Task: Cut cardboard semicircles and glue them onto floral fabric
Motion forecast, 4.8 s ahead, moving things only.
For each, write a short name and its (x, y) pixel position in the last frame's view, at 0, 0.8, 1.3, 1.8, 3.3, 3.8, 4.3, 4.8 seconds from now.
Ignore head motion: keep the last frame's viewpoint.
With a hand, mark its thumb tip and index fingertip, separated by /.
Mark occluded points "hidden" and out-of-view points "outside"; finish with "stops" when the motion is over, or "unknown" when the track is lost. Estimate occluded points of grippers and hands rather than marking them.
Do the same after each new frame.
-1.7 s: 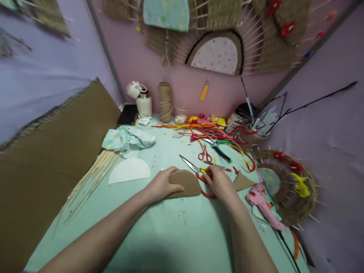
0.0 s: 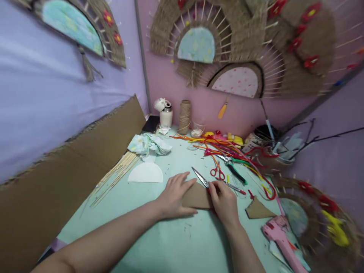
brown cardboard semicircles: (197, 196) (191, 196) (191, 196) (191, 196) (188, 197) (190, 189) (201, 148) hidden
white paper semicircle: (146, 173) (151, 170) (156, 136) (174, 127) hidden hidden hidden hidden
mint floral fabric: (149, 145) (149, 145) (149, 145) (149, 145) hidden hidden (170, 156) (187, 151)
left hand: (194, 209)/(196, 178) (144, 173)/(144, 161) (147, 134)/(148, 132) (173, 120)/(172, 118) unknown
right hand: (210, 183)/(210, 188) (210, 182)/(208, 187) (210, 179)/(208, 185) (210, 179)/(208, 185) (200, 199)/(206, 192) (194, 196)/(202, 189) (199, 153)/(203, 143) (238, 144)/(239, 144)

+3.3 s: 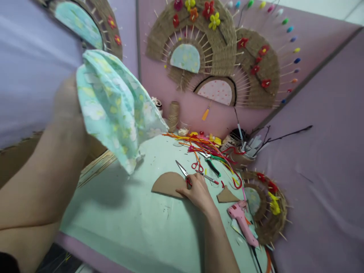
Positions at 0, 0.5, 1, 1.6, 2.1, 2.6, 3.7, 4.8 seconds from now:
brown cardboard semicircles: (170, 185) (172, 179) (185, 143) hidden hidden (188, 147) stops
mint floral fabric: hidden hidden (156, 146) (171, 143) (190, 153) (187, 139) (156, 204) (154, 200)
right hand: (180, 187)/(186, 182) (175, 184)/(182, 178) (181, 145)/(186, 139) (211, 138)/(213, 138) (238, 141)/(241, 146) (246, 143)/(249, 144) (205, 211)/(205, 215) (202, 210)/(204, 205)

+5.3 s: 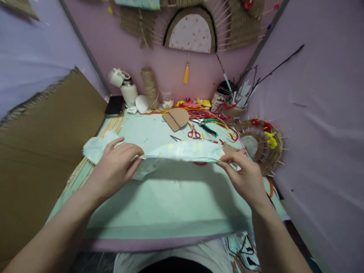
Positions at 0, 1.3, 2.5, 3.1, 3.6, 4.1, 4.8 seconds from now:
mint floral fabric: (162, 154) (149, 176) (145, 176) stops
large scissors with red and yellow handles: (192, 152) (192, 144) (197, 140) stops
left hand: (138, 161)/(141, 159) (160, 182)/(166, 174) (186, 172)/(194, 171) (189, 173)/(194, 172) (188, 174)/(193, 173) stops
right hand: (227, 163)/(228, 166) (202, 148)/(201, 146) (206, 178)/(208, 180) (210, 184)/(211, 176) (187, 167)/(181, 158) (198, 159)/(200, 163) (198, 161)/(201, 157)

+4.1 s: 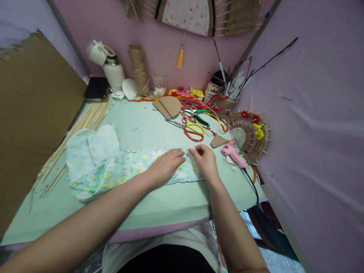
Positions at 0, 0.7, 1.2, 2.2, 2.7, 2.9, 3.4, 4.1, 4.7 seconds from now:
left hand: (179, 162)/(186, 161) (180, 165)/(186, 163) (179, 165)/(186, 163) (178, 156)/(185, 157) (192, 146)/(193, 150) (194, 147)/(195, 149) (195, 146)/(196, 147) stops
right hand: (190, 148)/(192, 152) (189, 149)/(192, 146) (194, 153)/(189, 147) (196, 150)/(196, 149) (197, 148)/(199, 141) (198, 148)/(199, 141) (200, 149)/(201, 141) (199, 147)/(201, 140) (205, 165)/(213, 153)

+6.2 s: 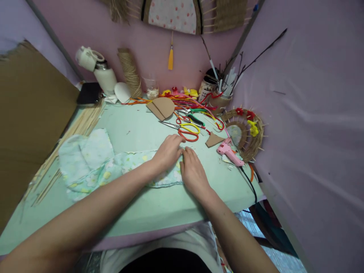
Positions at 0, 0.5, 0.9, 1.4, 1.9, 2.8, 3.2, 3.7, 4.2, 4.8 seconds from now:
mint floral fabric: (130, 164) (141, 169) (136, 172) (132, 174) (128, 182) (134, 181) (133, 180) (133, 174) (132, 174) (127, 174)
left hand: (181, 149)/(186, 146) (142, 185)/(139, 161) (130, 185)/(132, 189) (118, 188)/(117, 194) (113, 184)/(117, 186) (125, 172)/(127, 168) (129, 166)/(120, 171) (126, 158)/(127, 151) (118, 185)/(123, 183) (161, 167)/(165, 168)
right hand: (183, 162)/(181, 150) (174, 172)/(183, 151) stops

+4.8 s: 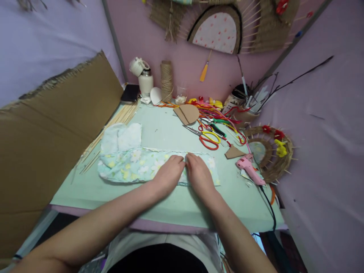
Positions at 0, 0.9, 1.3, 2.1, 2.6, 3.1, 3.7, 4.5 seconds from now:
mint floral fabric: (152, 165) (157, 164) (158, 161) (154, 163) (158, 162) (150, 160) (145, 157) (150, 161)
pen with red cap: (218, 135) (218, 135) (218, 135) (218, 135) (218, 135) (218, 135) (218, 135) (205, 121)
left hand: (183, 165)/(185, 167) (156, 150)/(154, 149) (154, 152)/(156, 148) (158, 145)/(160, 141) (157, 177)/(155, 153) (183, 161)/(187, 155) (179, 166)/(168, 145) (196, 173)/(192, 153)
right hand: (191, 161)/(187, 153) (179, 166)/(181, 152) (143, 200)/(143, 172) (162, 168)/(162, 153) (180, 168)/(180, 151) (190, 161)/(187, 148) (195, 165)/(206, 151) (202, 120)/(203, 119)

